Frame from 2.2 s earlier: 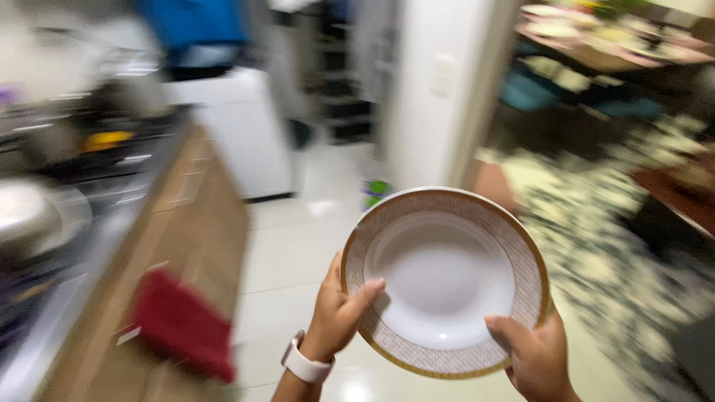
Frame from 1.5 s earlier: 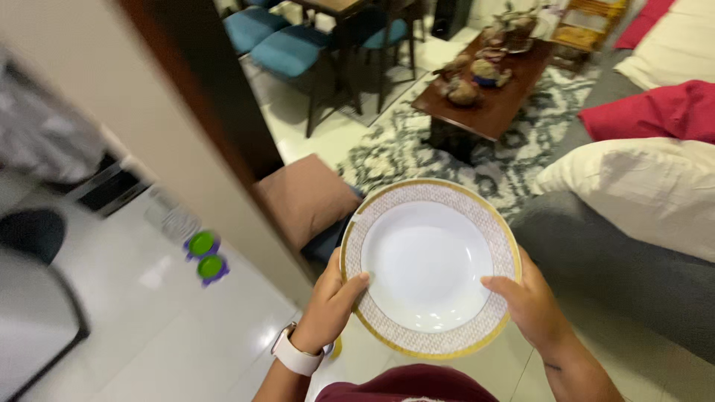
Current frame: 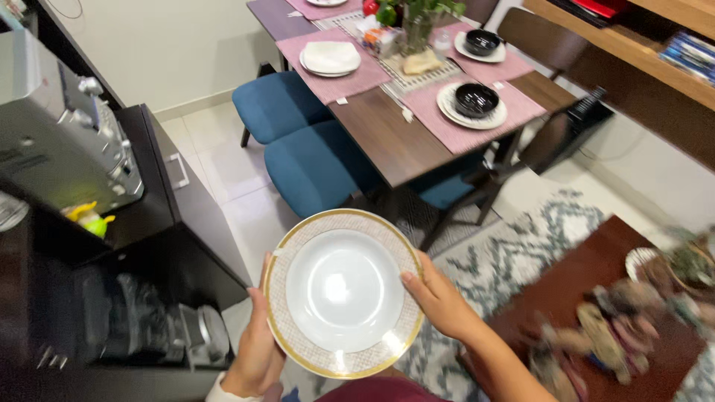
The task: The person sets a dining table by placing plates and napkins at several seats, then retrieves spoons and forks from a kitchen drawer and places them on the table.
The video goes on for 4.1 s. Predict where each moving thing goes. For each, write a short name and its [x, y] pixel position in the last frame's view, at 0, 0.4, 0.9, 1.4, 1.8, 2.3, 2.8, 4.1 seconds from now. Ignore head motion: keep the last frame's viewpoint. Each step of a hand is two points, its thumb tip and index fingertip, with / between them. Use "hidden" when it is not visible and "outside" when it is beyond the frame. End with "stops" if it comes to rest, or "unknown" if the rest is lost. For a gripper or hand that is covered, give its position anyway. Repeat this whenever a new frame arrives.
gold-rimmed white soup plate: [344, 293] [303, 163] [278, 76] [325, 57] [336, 65] [344, 76] [339, 58] [339, 58]
gold-rimmed white soup plate: hidden [287, 163] [210, 73] [224, 44] [235, 41] [229, 28] [254, 14] outside
left hand: [248, 286]/[270, 252] [239, 163]/[237, 157] [174, 73]/[173, 69] [192, 40]/[200, 43] [207, 34]/[214, 40] [207, 16]/[214, 22] [238, 7]/[246, 16] [298, 23]/[303, 10]
right hand: [405, 270]/[401, 242] [342, 139]/[339, 145] [306, 75]/[305, 80] [341, 64]/[342, 66] [347, 73]/[350, 77] [349, 87]/[349, 92] [298, 58]/[302, 59] [328, 5]/[337, 8]

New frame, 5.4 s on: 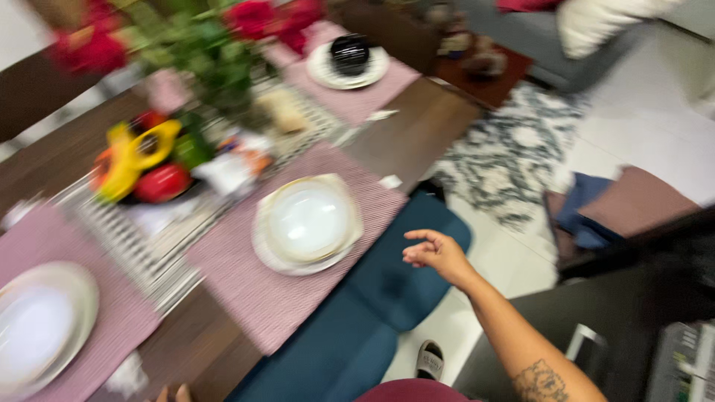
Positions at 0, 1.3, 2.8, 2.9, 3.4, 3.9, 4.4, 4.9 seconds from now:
white paper napkin: hidden hidden [188, 221] [196, 261] [223, 306] [216, 327] [245, 313] [251, 316]
left hand: [189, 363]/[151, 364] [432, 217]/[429, 217] [265, 326]/[235, 313] [246, 321]/[199, 315] [224, 323]/[215, 325] [206, 341]/[204, 336] [244, 326]/[229, 326] [276, 344]/[273, 331]
right hand: [409, 251]/[404, 235] [454, 212]/[445, 198] [238, 234]/[212, 219] [240, 265]/[218, 258] [243, 277]/[233, 248] [253, 320]/[255, 314] [283, 306]/[284, 296] [290, 333]/[284, 323]

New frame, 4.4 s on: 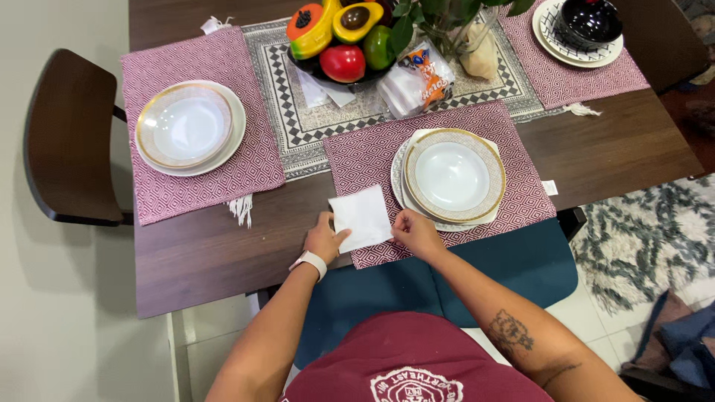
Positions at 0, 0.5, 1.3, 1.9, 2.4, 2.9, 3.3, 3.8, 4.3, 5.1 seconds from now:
white paper napkin: [361, 218] [365, 224] [362, 217] [354, 206] [356, 205] [358, 209] [357, 209] [327, 223] [241, 198] [218, 183]
left hand: [349, 228]/[334, 219] [362, 258]/[365, 247] [357, 238]/[355, 238] [337, 216]/[329, 206] [348, 225]/[352, 213] [331, 235]/[347, 212] [327, 240]/[334, 215] [333, 241]/[319, 199] [225, 202]/[212, 195] [218, 191]/[208, 190]
right hand: [391, 233]/[396, 225] [388, 260]/[387, 248] [378, 246]/[383, 229] [373, 200]/[372, 191] [359, 232]/[350, 211] [365, 261]/[377, 210] [365, 253]/[370, 229] [351, 232]/[342, 226] [262, 189]/[270, 177] [331, 206]/[334, 201]

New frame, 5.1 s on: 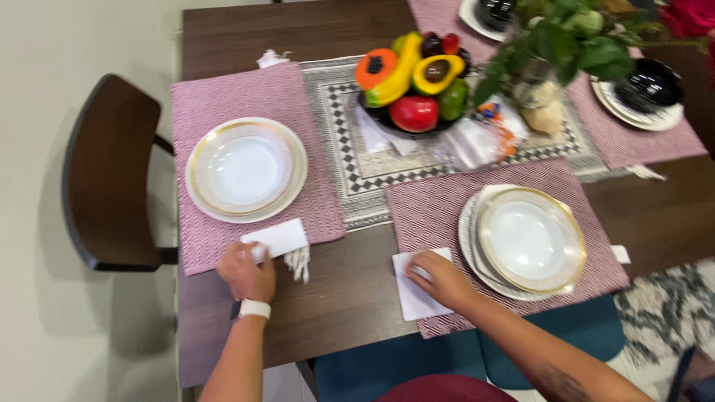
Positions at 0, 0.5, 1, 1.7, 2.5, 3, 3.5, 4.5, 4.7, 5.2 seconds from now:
white paper napkin: [422, 284] [424, 286] [427, 294] [436, 299] [436, 297] [428, 281] [431, 278] [449, 278] stops
left hand: [267, 244]/[256, 243] [413, 318]/[410, 314] [417, 307]/[402, 287] [413, 327]/[417, 294] [404, 316]/[419, 294] [415, 265]/[417, 249] [438, 302]/[447, 271] [470, 280]/[443, 249] [471, 279]/[441, 249] [479, 257]/[450, 229]
right hand: [401, 275]/[404, 269] [455, 320]/[457, 314] [450, 293]/[453, 289] [439, 364]/[439, 309] [431, 353]/[426, 311] [436, 278]/[444, 262] [434, 329]/[441, 294] [467, 158]/[476, 152] [477, 158]/[476, 146] [492, 157]/[488, 156]

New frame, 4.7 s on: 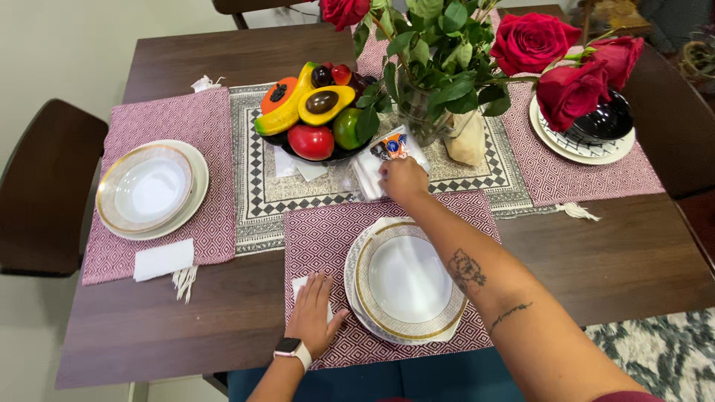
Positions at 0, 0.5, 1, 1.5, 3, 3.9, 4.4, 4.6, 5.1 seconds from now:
white paper napkin: hidden [366, 188] [361, 289] [399, 324] [384, 363] [397, 358] [390, 370] stops
left hand: [348, 309]/[331, 276] [335, 290]/[321, 258] [353, 293]/[346, 254] [388, 332]/[390, 291] outside/[395, 387] [423, 381]/[395, 352] outside/[401, 377] outside/[398, 376] outside/[391, 384]
right hand: [381, 186]/[382, 174] [365, 189]/[364, 187] [366, 327]/[370, 311] [421, 336]/[429, 316] [437, 399]/[436, 390] [443, 394]/[443, 382] [409, 383]/[415, 370] [419, 377]/[427, 362] [417, 387]/[419, 372]

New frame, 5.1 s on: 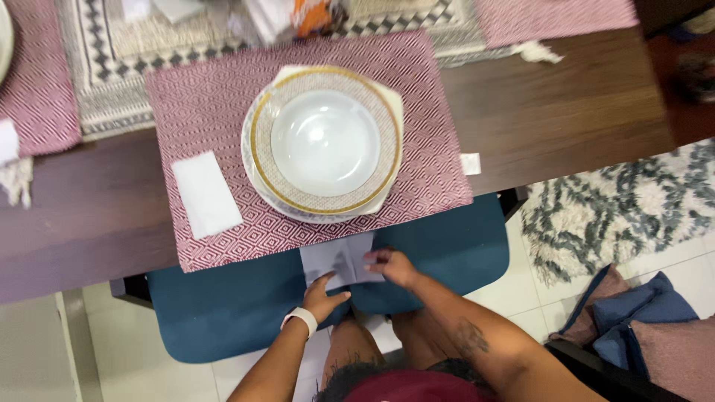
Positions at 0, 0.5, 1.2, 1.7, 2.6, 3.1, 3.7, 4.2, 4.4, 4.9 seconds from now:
white paper napkin: [341, 261] [411, 245] [562, 211] [583, 105] [510, 145] [521, 142] [538, 104] [525, 6] [522, 14] [522, 14]
left hand: [354, 296]/[339, 272] [377, 249]/[417, 234] [532, 221]/[532, 224] [555, 114]/[572, 93] [499, 161]/[507, 133] [523, 203]/[500, 150] [517, 189]/[489, 132] [519, 185]/[494, 123] [522, 184]/[495, 124] [399, 153]/[413, 145]
right hand: [364, 269]/[367, 256] [454, 254]/[442, 248] [602, 196]/[583, 153] [612, 108]/[616, 100] [520, 134]/[520, 128] [542, 211]/[534, 155] [527, 164]/[524, 125] [520, 73]/[511, 31] [513, 73]/[499, 48] [412, 125]/[396, 111]

